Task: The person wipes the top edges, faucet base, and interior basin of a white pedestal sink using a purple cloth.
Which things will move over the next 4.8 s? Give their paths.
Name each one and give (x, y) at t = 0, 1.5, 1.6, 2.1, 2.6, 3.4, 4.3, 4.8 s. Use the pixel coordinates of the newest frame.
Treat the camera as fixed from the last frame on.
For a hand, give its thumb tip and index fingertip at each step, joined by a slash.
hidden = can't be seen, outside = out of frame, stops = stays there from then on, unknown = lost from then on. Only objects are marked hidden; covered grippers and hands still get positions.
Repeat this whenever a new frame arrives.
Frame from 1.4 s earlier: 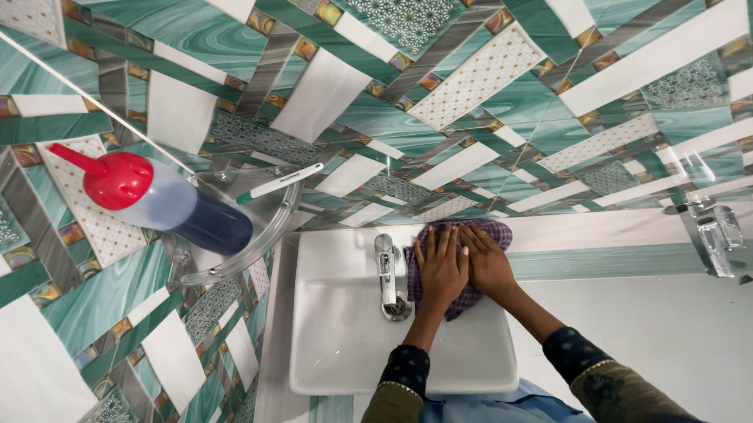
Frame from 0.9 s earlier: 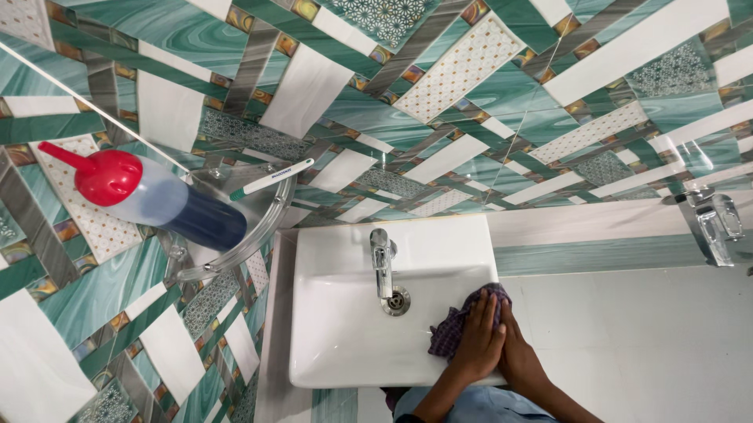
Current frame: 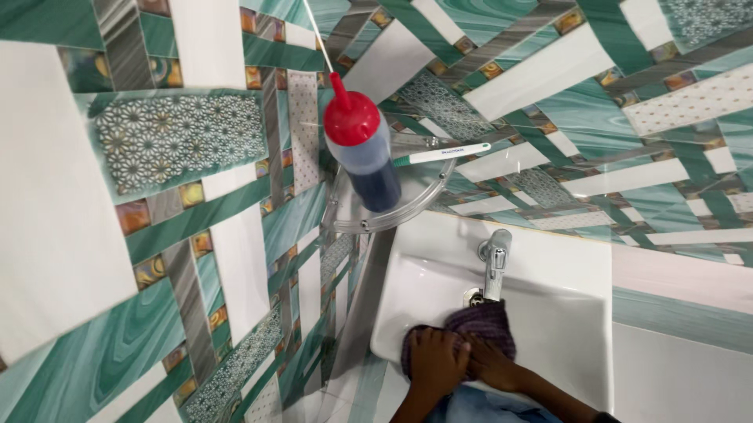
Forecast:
purple checkered cloth: (465, 335) (434, 302) (453, 306) (489, 346) (490, 327) (519, 356) (516, 348) (546, 330)
left hand: (468, 348)/(455, 338) (459, 317)/(440, 290) (478, 325)/(461, 303) (513, 382)/(503, 350) (492, 343)/(488, 308) (511, 349)/(526, 317) (475, 277)/(507, 305) (505, 321)/(497, 299)
right hand: (467, 372)/(456, 350) (458, 320)/(454, 299) (481, 326)/(478, 301) (520, 371)/(524, 374) (545, 345)/(535, 328) (536, 364)/(542, 315) (556, 346)/(540, 337) (590, 337)/(586, 303)

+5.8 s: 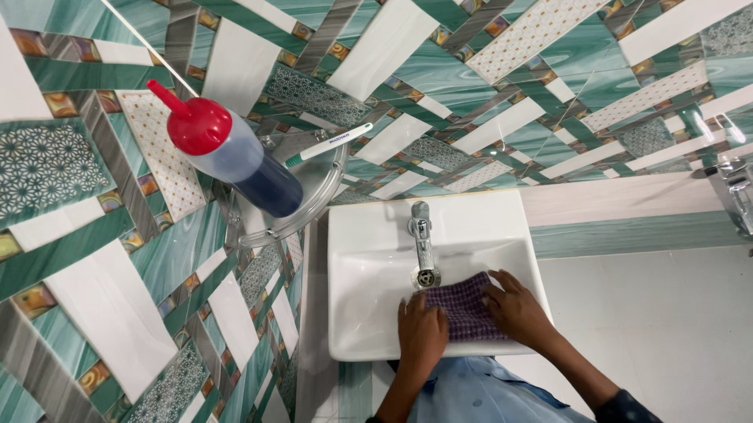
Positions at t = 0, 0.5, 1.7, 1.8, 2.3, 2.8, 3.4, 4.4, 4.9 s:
purple checkered cloth: (465, 310) (467, 299) (347, 286) (370, 282) (467, 280) (521, 330) (461, 217) (424, 319) (340, 298)
left hand: (441, 309)/(434, 309) (477, 315)/(470, 291) (368, 297)/(349, 273) (389, 299)/(367, 273) (479, 308)/(469, 273) (520, 343)/(524, 315) (479, 227)/(470, 205) (437, 325)/(425, 315) (351, 323)/(323, 312)
right hand: (485, 303)/(485, 289) (478, 322)/(473, 292) (366, 293)/(350, 268) (384, 291)/(367, 267) (482, 299)/(472, 270) (526, 326)/(529, 320) (482, 222)/(477, 203) (438, 325)/(428, 311) (346, 327)/(324, 314)

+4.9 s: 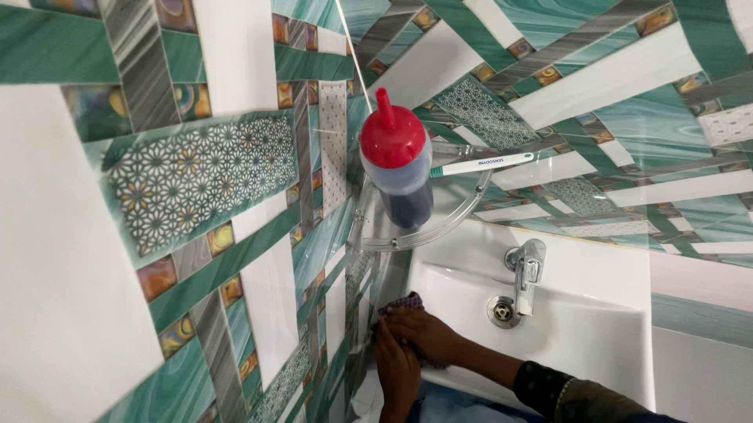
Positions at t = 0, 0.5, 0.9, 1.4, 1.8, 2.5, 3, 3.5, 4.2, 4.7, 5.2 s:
purple checkered cloth: (402, 309) (431, 280) (454, 256) (557, 271) (572, 261) (597, 373) (422, 343) (434, 307) (450, 257) (451, 274) (572, 273)
left hand: (406, 337)/(381, 317) (430, 240)/(426, 230) (481, 289)/(481, 259) (554, 285)/(546, 258) (597, 272)/(584, 246) (604, 415)/(596, 378) (443, 365)/(423, 343) (409, 279)/(391, 256) (450, 265)/(446, 248) (485, 299)/(479, 271) (585, 281)/(580, 255)
right hand: (402, 341)/(385, 321) (432, 248)/(433, 232) (484, 294)/(487, 270) (556, 287)/(555, 264) (601, 271)/(602, 248) (595, 408)/(601, 380) (435, 371)/(424, 341) (411, 285)/(400, 261) (453, 266)/(462, 243) (499, 306)/(493, 281) (606, 278)/(601, 258)

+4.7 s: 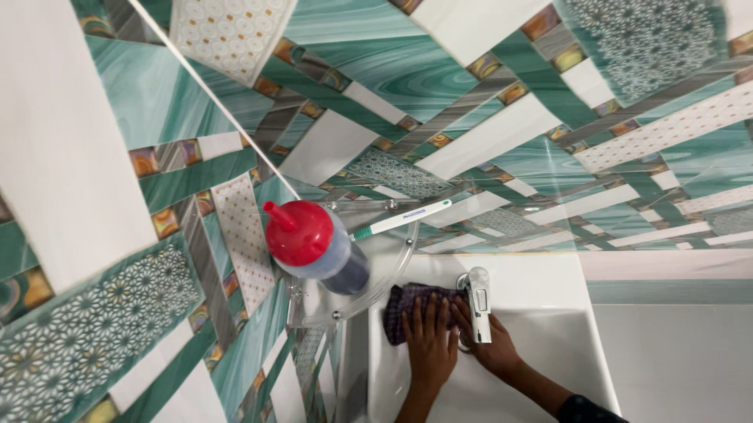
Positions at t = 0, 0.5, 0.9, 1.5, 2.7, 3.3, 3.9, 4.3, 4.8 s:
purple checkered cloth: (418, 308) (530, 281) (551, 306) (439, 334) (525, 374) (570, 292) (534, 268) (582, 337) (570, 355)
left hand: (455, 328)/(444, 299) (544, 287)/(533, 263) (587, 328)/(579, 300) (432, 344)/(428, 323) (537, 388)/(527, 379) (580, 319)/(588, 295) (551, 291)/(541, 264) (603, 371)/(608, 336) (563, 387)/(553, 363)
right hand: (472, 329)/(460, 305) (561, 279)/(553, 261) (586, 329)/(596, 301) (432, 377)/(435, 324) (540, 392)/(540, 383) (581, 322)/(596, 291) (550, 284)/(546, 262) (597, 369)/(603, 339) (563, 382)/(556, 359)

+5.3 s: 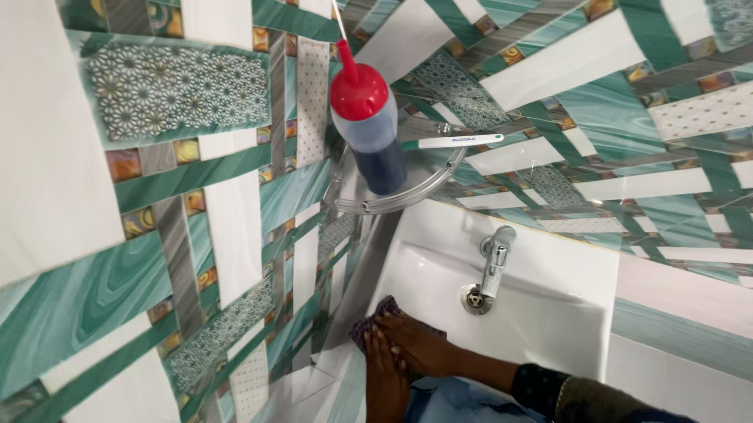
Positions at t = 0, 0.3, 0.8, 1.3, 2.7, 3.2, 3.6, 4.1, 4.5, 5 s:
purple checkered cloth: (379, 324) (370, 293) (410, 261) (449, 230) (581, 332) (418, 282) (522, 317) (408, 292) (523, 305) (552, 355)
left hand: (399, 356)/(380, 333) (403, 316)/(382, 291) (417, 225)/(418, 217) (429, 249)/(432, 229) (542, 336)/(559, 316) (417, 307)/(419, 285) (507, 345)/(510, 305) (410, 325)/(405, 299) (514, 357)/(516, 315) (538, 394)/(544, 366)
right hand: (403, 346)/(390, 324) (389, 309)/(381, 291) (416, 224)/(419, 218) (438, 247)/(443, 229) (543, 335)/(571, 317) (402, 321)/(416, 276) (514, 336)/(524, 307) (397, 330)/(403, 299) (521, 338)/(522, 318) (552, 392)/(556, 371)

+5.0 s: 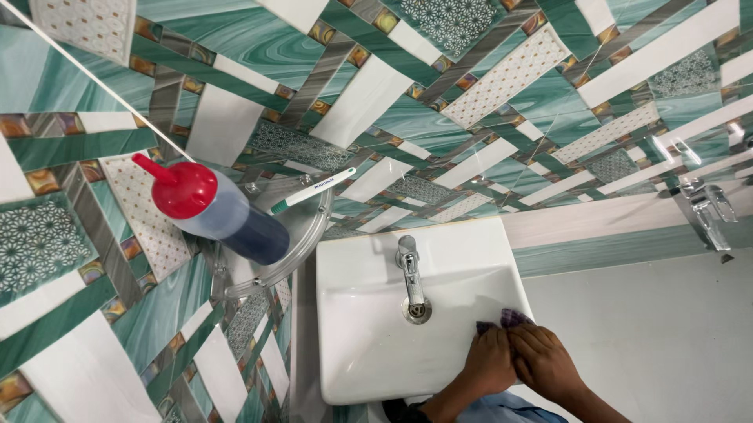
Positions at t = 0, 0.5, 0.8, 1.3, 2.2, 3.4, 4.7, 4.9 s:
purple checkered cloth: (504, 322) (477, 309) (481, 343) (481, 314) (531, 358) (350, 291) (502, 326) (545, 347)
left hand: (510, 362)/(504, 334) (481, 334)/(471, 315) (484, 352)/(473, 347) (490, 328)/(482, 302) (507, 356)/(500, 347) (372, 319)/(352, 297) (517, 354)/(501, 329) (552, 378)/(548, 341)
right hand: (516, 356)/(510, 335) (485, 331)/(478, 312) (492, 356)/(476, 334) (494, 332)/(486, 314) (517, 343)/(519, 342) (372, 311)/(356, 292) (518, 355)/(512, 335) (556, 375)/(556, 346)

